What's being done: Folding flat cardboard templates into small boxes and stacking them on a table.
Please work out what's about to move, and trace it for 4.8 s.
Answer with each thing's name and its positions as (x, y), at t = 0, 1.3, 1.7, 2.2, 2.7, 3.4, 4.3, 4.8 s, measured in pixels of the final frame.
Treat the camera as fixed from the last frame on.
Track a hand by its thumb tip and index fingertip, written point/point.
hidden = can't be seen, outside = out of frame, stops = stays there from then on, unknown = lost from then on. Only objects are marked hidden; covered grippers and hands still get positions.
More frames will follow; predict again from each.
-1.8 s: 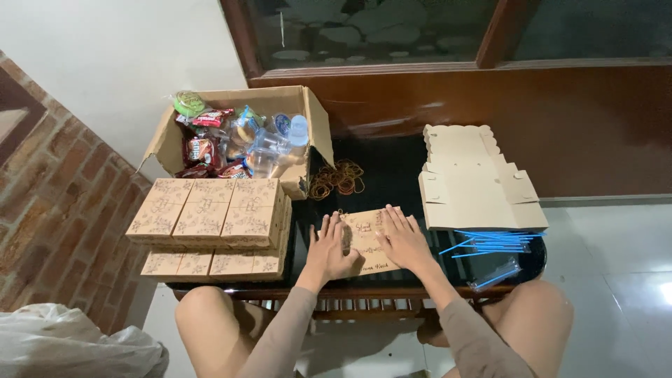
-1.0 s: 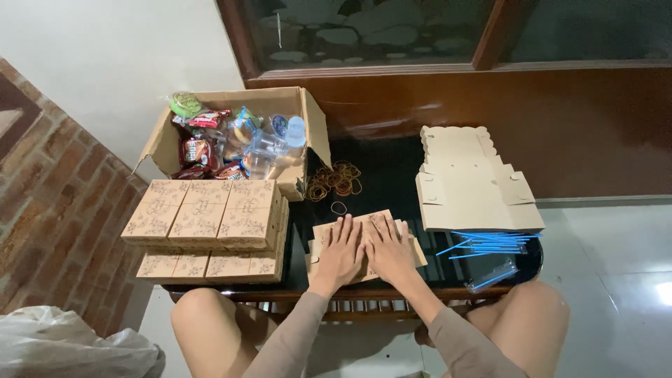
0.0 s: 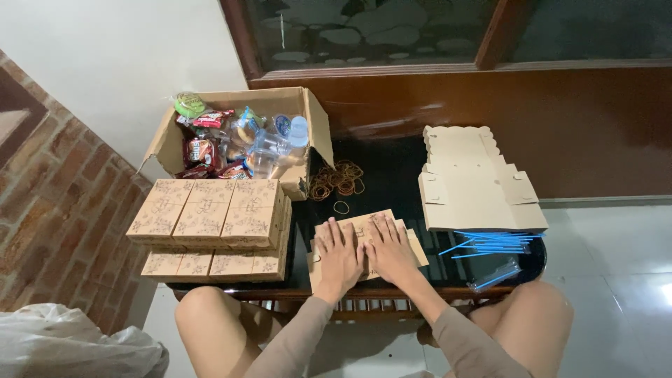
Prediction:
flat brown cardboard box template: (366, 248) (375, 250) (378, 242) (374, 237) (372, 237) (363, 224) (358, 205) (354, 213)
left hand: (361, 247)/(350, 225) (352, 228)/(358, 211) (376, 269)/(366, 252) (368, 277)/(361, 261) (355, 275)/(360, 264) (346, 264)/(352, 259) (367, 264)/(361, 232) (378, 264)/(362, 250)
right hand: (366, 243)/(369, 223) (400, 220)/(389, 215) (407, 211)/(413, 192) (394, 220)/(402, 189) (387, 231)/(387, 225) (370, 259)/(368, 252) (368, 256)/(368, 236) (387, 252)/(405, 223)

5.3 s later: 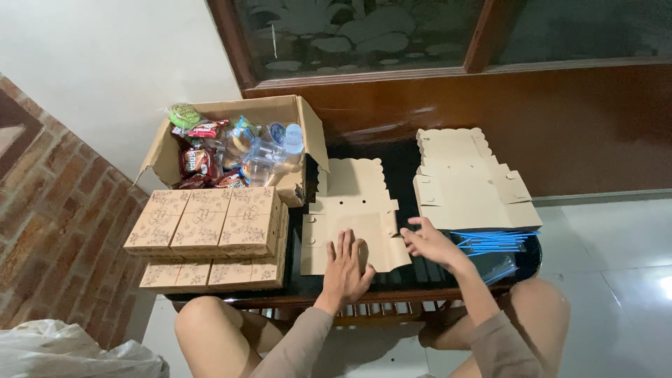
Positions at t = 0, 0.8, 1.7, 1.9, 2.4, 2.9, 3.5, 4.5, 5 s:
flat brown cardboard box template: (353, 216) (349, 215) (353, 216) (352, 216) (352, 217) (353, 216) (353, 218) (357, 230) (357, 235)
left hand: (370, 267)/(363, 244) (365, 255)/(356, 230) (369, 262)/(365, 245) (368, 261)/(365, 244) (367, 258)/(361, 248) (366, 260)/(364, 245) (367, 261)/(366, 248) (379, 269)/(372, 260) (381, 271)/(371, 238)
right hand: (402, 228)/(411, 224) (344, 266)/(367, 240) (359, 246)/(378, 221) (358, 247)/(377, 221) (379, 281)/(381, 259) (375, 294)/(384, 277) (377, 263)/(380, 244) (381, 247)/(404, 218) (370, 246)/(381, 224)

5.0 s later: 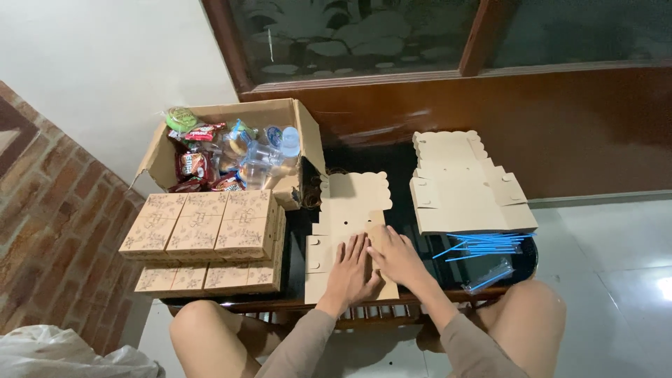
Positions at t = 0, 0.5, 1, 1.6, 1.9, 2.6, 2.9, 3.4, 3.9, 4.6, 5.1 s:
left hand: (378, 274)/(368, 240) (376, 274)/(367, 241) (375, 275)/(368, 242) (378, 284)/(371, 259) stops
right hand: (367, 248)/(378, 227) (372, 243)/(376, 224) (379, 238)/(378, 220) (384, 239)/(392, 224) (381, 236)/(405, 216) (375, 226)/(377, 205) (373, 211)/(374, 193) (369, 210)/(373, 192) (372, 230)/(377, 214) (378, 209)/(374, 196) (375, 207)/(375, 189)

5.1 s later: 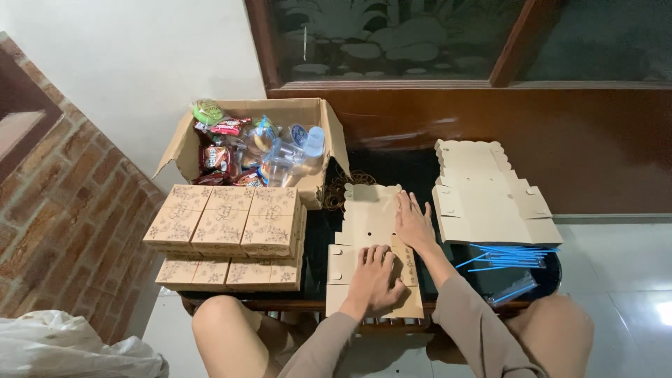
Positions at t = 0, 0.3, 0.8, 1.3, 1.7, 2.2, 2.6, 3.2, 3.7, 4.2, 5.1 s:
flat brown cardboard box template: (375, 249) (375, 250) (374, 248) (376, 248) (381, 249) (382, 247) (387, 248) (388, 246) (392, 232) stops
left hand: (402, 280)/(393, 259) (400, 285)/(391, 264) (401, 284)/(392, 261) (393, 256)/(391, 250) (366, 247)/(369, 239) (382, 249)/(374, 238) (382, 259)/(383, 243) (375, 254)/(377, 237) (358, 262)/(344, 243) (379, 292)/(340, 263) (399, 308)/(375, 260)
right hand: (398, 211)/(398, 193) (398, 212)/(395, 197) (403, 219)/(401, 206) (396, 282)/(389, 254) (342, 330)/(345, 288) (368, 293)/(374, 256) (405, 272)/(410, 243) (390, 275)/(399, 248) (390, 259)/(397, 238) (376, 270)/(391, 238) (386, 267)/(389, 240)

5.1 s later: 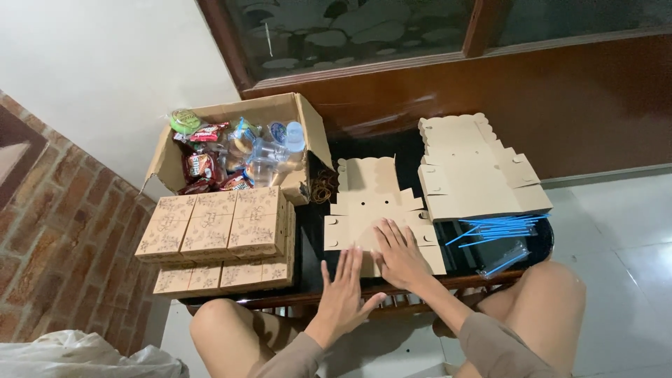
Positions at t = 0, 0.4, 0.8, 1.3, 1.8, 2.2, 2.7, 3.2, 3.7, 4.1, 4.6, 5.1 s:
left hand: (385, 293)/(359, 249) (381, 293)/(352, 251) (380, 288)/(353, 244) (398, 317)/(355, 273) (383, 285)/(354, 266) (367, 274)/(353, 259) (356, 258)/(328, 235) (354, 256)/(325, 235) (355, 257)/(336, 232) (364, 261)/(352, 241) (355, 242)/(352, 226) (351, 252)/(350, 231)
right hand: (374, 254)/(374, 227) (372, 252)/(375, 225) (366, 255)/(375, 225) (370, 252)/(375, 225) (365, 258)/(376, 225) (365, 257)/(376, 226) (364, 258)/(374, 230) (363, 257)/(374, 230) (364, 258)/(375, 231) (364, 258)/(376, 223) (369, 258)/(368, 236) (368, 269)/(366, 247)

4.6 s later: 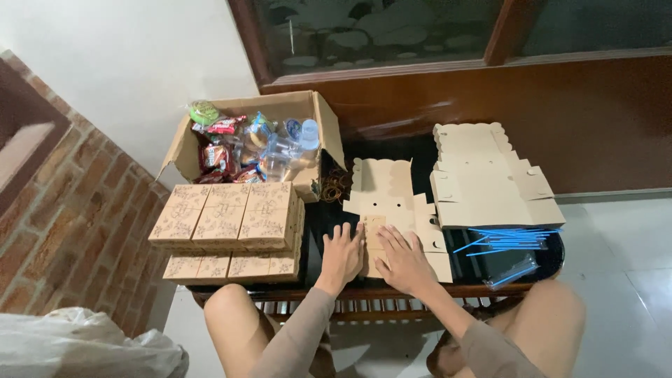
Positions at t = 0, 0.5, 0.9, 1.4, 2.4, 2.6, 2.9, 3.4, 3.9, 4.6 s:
flat brown cardboard box template: (393, 220) (390, 227) (390, 232) (391, 235) (392, 234) (390, 238) stops
left hand: (362, 242)/(360, 226) (358, 251)/(358, 231) (362, 282)/(359, 256) (360, 250)/(359, 227) (361, 236)/(356, 217) (353, 230)/(353, 215) (354, 233)/(347, 216) (353, 234)/(351, 214) (353, 231)/(351, 210) (351, 209)/(347, 192)

